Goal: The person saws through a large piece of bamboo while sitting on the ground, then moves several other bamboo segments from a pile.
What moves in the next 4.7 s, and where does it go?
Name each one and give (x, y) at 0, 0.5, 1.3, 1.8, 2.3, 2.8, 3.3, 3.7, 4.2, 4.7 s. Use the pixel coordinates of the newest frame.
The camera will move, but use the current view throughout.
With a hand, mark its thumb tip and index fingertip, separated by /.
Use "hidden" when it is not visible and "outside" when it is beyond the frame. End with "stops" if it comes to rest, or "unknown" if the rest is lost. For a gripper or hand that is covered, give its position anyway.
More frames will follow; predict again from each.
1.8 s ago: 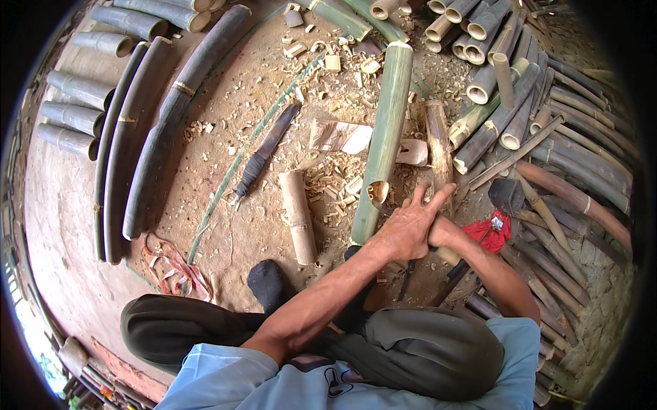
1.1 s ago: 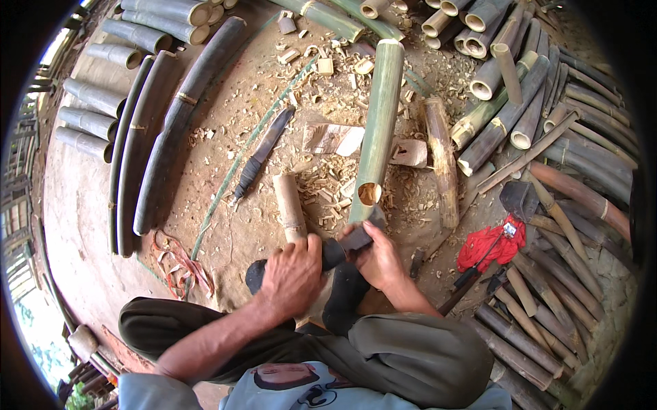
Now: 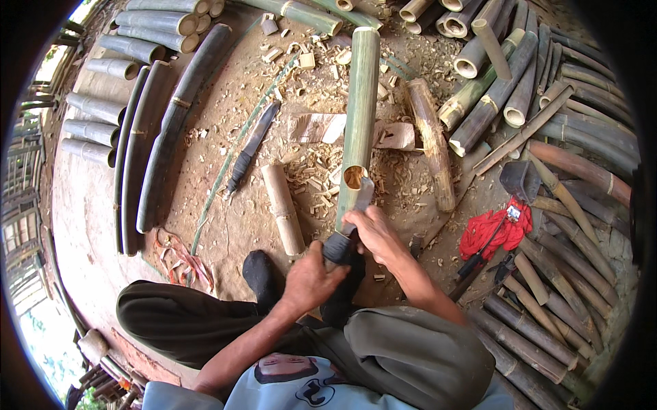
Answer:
short tan bamboo tube: (282, 209) (282, 209) (282, 209) (282, 209) (282, 209) (282, 209) (282, 209) (282, 209) (282, 209) (290, 178)
curved carving knife: (344, 236) (336, 180) (317, 218) (345, 238) (346, 183) (379, 205) (400, 181) (396, 131) (412, 210) (396, 230)
left hand: (346, 268)/(323, 253) (308, 177)/(300, 176) (310, 245)/(298, 245) (346, 268)/(335, 249) (310, 176)/(308, 174) (393, 271)/(422, 247) (397, 197)/(436, 160) (387, 167)/(345, 124) (265, 186)/(251, 185) (301, 182)/(289, 157)
right hand: (345, 215)/(344, 224) (353, 170)/(341, 171) (334, 196)/(330, 209) (351, 204)/(348, 220) (357, 174)/(341, 171) (364, 228)/(363, 218) (396, 182)/(397, 159) (371, 163)/(377, 153) (402, 216)/(416, 207) (435, 187)/(457, 175)

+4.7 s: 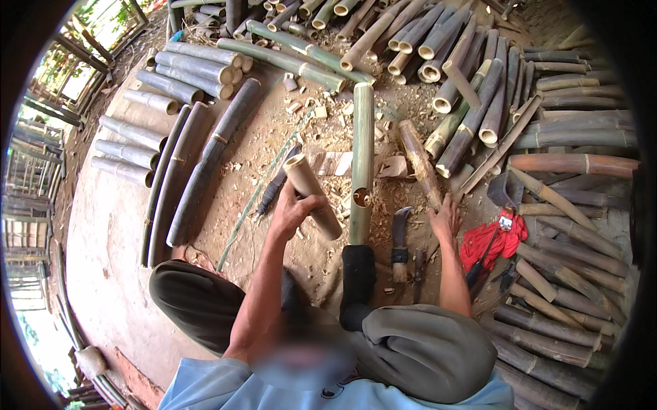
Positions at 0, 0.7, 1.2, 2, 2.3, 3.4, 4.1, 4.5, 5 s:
short tan bamboo tube: (312, 197) (384, 183) (381, 183) (393, 187) (394, 200) (312, 231) stops
curved carving knife: (399, 246) (399, 246) (399, 246) (399, 246) (400, 266) (406, 185) (385, 183) (399, 224) (377, 233)
wooden log mallet: (422, 167) (455, 205) (403, 158) (435, 194) (435, 201) stops
left hand: (321, 199)/(311, 183) (387, 203)/(391, 173) (383, 203)/(390, 176) (408, 202)/(398, 170) (400, 203)/(394, 181) (409, 204)/(424, 168) (411, 203)/(400, 153) (403, 238)/(420, 187) (378, 255)/(414, 231)
right hand: (431, 210)/(449, 197) (448, 255)/(433, 240) (412, 239)/(442, 206) (429, 237)/(448, 218) (402, 253)/(415, 242) (412, 196)/(419, 185) (413, 196)/(410, 190) (391, 240)/(385, 222) (374, 232)/(379, 227)

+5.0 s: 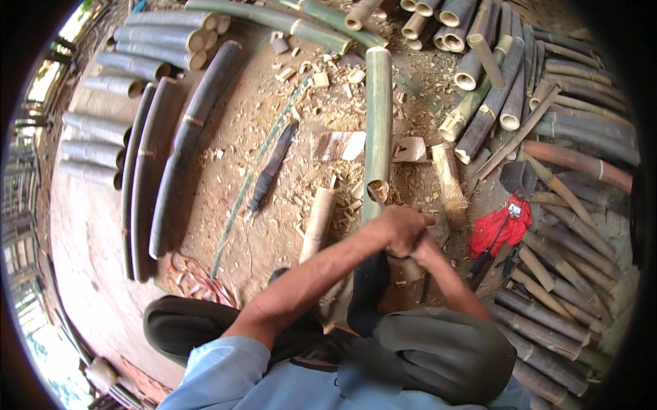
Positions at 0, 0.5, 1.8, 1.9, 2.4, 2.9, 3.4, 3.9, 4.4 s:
short tan bamboo tube: (317, 227) (317, 227) (321, 223) (317, 210) (366, 199) (411, 182) (418, 193) (399, 187) (399, 187)
curved carving knife: (395, 234) (438, 146) (416, 227) (406, 227) (416, 238) stops
wooden log mallet: (449, 184) (449, 184) (449, 184) (449, 184) (446, 174) (464, 177) (467, 190) (453, 214) (489, 191)
left hand: (393, 252)/(430, 222) (417, 173)/(394, 129) (333, 224)/(304, 206) (323, 232)/(298, 210) (356, 179)/(360, 157) (405, 200)/(417, 169) (413, 205)/(428, 170) (402, 197)/(414, 162) (393, 206)/(408, 168)
right hand: (387, 224)/(390, 215) (389, 159)/(399, 165) (400, 223)/(419, 208) (398, 219)/(419, 200) (444, 215)/(460, 199) (451, 231)/(457, 197) (444, 263)/(487, 207) (440, 258)/(488, 207) (455, 250)/(512, 179)

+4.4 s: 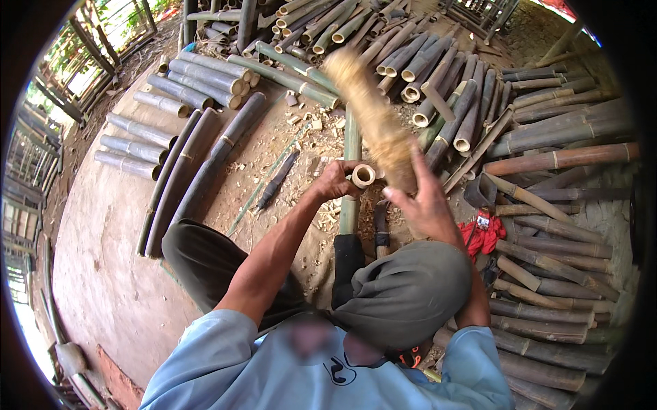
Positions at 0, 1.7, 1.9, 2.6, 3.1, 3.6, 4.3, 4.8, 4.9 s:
green bamboo pole with a hole: (351, 154) (298, 177) (272, 165) (239, 158) stops
short tan bamboo tube: (361, 177) (276, 152) (256, 144) (204, 153) stops
curved carving knife: (382, 232) (382, 232) (382, 232) (382, 232) (383, 230) (447, 258) stops
wooden log mallet: (374, 121) hidden hidden (432, 249) (425, 249) stops
small dark chisel: (403, 272) (403, 272) (403, 272) (403, 272) (403, 272) (403, 272) (401, 257) (390, 279) (394, 274)
left hand: (361, 196)/(371, 171) (274, 144)/(268, 134) (256, 136)/(252, 128) (207, 176)/(210, 166) (191, 196)/(192, 187) (191, 188)/(193, 182) (206, 183)/(206, 174) (222, 180)/(228, 167) (235, 183)/(242, 170)
right hand: (391, 190)/(415, 137) (416, 291)/(434, 280) (416, 292)/(433, 282) (417, 272)/(433, 262) (377, 241)/(390, 236) (438, 268)/(447, 264) (392, 270)/(399, 269) (389, 291)/(396, 287) (389, 293)/(396, 289)

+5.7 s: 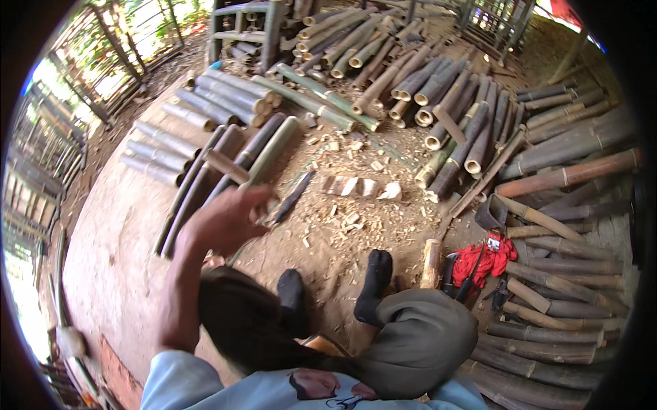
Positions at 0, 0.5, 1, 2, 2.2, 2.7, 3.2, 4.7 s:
long knife with black wrapped handle: (293, 198) (288, 199) (296, 201) (441, 232) (440, 225) stops
left hand: (265, 226)/(276, 203) (281, 215)/(276, 198) (291, 229)/(284, 227) (328, 287)/(324, 286) (332, 261)/(328, 259) (363, 187)/(358, 178) (356, 186)/(355, 182) (355, 186)/(355, 185)
right hand: (407, 329)/(415, 328) (399, 303)/(407, 302) (343, 258)/(347, 253) (441, 243)/(451, 236) (405, 251)/(405, 250) (402, 297)/(399, 311) (377, 221)/(371, 229) (487, 177)/(473, 178)

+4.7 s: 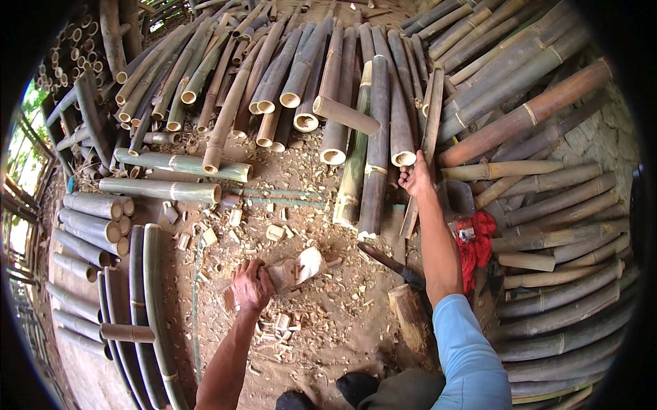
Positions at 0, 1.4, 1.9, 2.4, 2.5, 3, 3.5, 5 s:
long dark bamboo pole: (397, 102) (399, 64) (409, 78) (421, 138) (419, 153) (362, 232) (293, 275) (228, 319)
notched wooden support block: (280, 277) (277, 278) (283, 276) (270, 276) (270, 276) (270, 276) (270, 276) (284, 316)
left hand: (262, 271)/(262, 265) (261, 271)/(261, 266) (267, 270)/(266, 265) (330, 254)/(316, 231) (388, 227)/(382, 228) (297, 367)/(304, 340) (279, 350)/(244, 316) (197, 346)/(160, 336)
right hand: (420, 150)/(403, 158) (421, 97)/(416, 98) (429, 116)/(427, 119) (433, 228)/(433, 231) (413, 260)/(411, 263) (386, 254)/(374, 252) (296, 339)/(293, 316) (301, 333)/(309, 311)

